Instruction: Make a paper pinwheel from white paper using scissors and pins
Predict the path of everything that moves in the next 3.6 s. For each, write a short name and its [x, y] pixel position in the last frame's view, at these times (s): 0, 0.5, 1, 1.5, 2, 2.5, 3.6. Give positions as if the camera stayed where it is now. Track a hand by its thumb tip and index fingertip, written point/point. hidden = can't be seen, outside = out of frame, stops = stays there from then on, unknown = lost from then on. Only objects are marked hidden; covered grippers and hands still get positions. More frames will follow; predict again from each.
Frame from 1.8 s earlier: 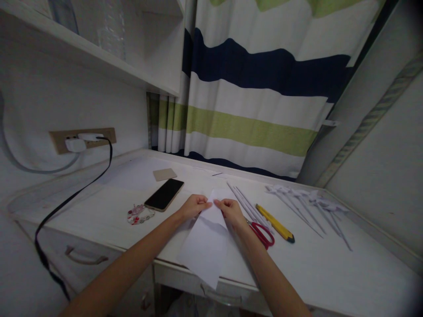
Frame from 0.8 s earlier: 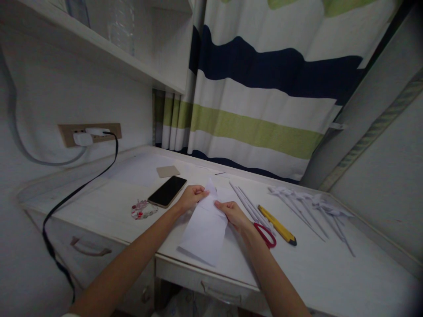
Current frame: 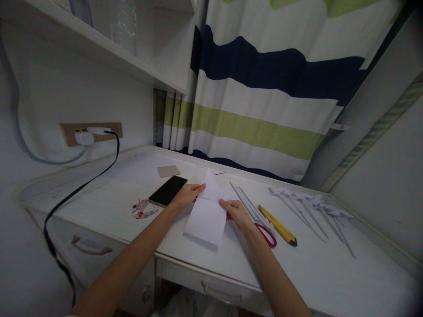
white paper sheet: [208, 211] [207, 209] [207, 206] [211, 205] [231, 230] [225, 211] [216, 190]
red-handled scissors: [262, 232] [262, 232] [262, 232] [262, 232] [262, 232] [262, 232] [265, 216]
left hand: [206, 189]/[208, 190] [207, 192]/[209, 195] [206, 190]/[207, 192] [204, 182]/[205, 181] [218, 215]/[215, 213] [220, 205]/[220, 210] [211, 187]/[213, 188]
right hand: [219, 201]/[215, 206] [220, 200]/[217, 205] [221, 200]/[218, 204] [222, 201]/[220, 202] [226, 211]/[231, 213] [227, 194]/[227, 198] [264, 214]/[260, 219]

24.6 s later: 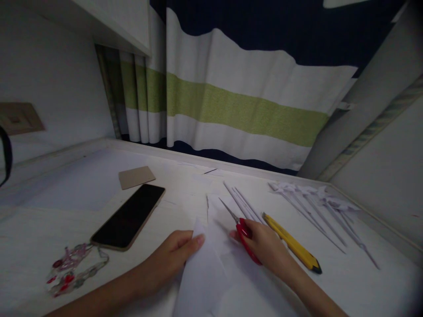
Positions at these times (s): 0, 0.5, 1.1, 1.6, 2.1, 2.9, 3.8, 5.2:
white paper sheet: [200, 275] [182, 244] [208, 221] [206, 244] [214, 248] [220, 211] [222, 230] [223, 229]
red-handled scissors: [243, 229] [237, 232] [245, 256] stops
left hand: [208, 237]/[206, 261] [194, 215]/[199, 221] [209, 201]/[207, 211] [218, 219]/[215, 214] [225, 233]/[222, 229] [214, 224]/[212, 221] [215, 216]/[220, 217] [220, 234]/[224, 226]
right hand: [233, 232]/[240, 239] [241, 234]/[238, 226] [218, 225]/[217, 218] [223, 219]/[217, 219] [233, 214]/[226, 214] [243, 211]/[236, 209] [239, 226]/[234, 219] [234, 218]/[230, 211]

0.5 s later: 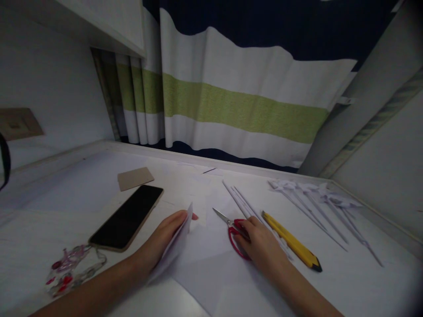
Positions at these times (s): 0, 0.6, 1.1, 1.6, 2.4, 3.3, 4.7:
white paper sheet: [178, 244] [203, 221] [203, 243] [210, 248] [216, 211] [219, 229] [220, 229]
red-handled scissors: [235, 231] [241, 255] stops
left hand: [189, 215]/[195, 221] [204, 201]/[202, 210] [214, 219]/[212, 213] [221, 232]/[218, 229] [210, 223]/[209, 221] [211, 216]/[216, 217] [217, 233]/[220, 225]
right hand: [239, 233]/[236, 225] [214, 224]/[213, 217] [219, 218]/[214, 218] [229, 213]/[222, 213] [239, 210]/[233, 208] [235, 225]/[230, 218] [230, 217]/[227, 210]

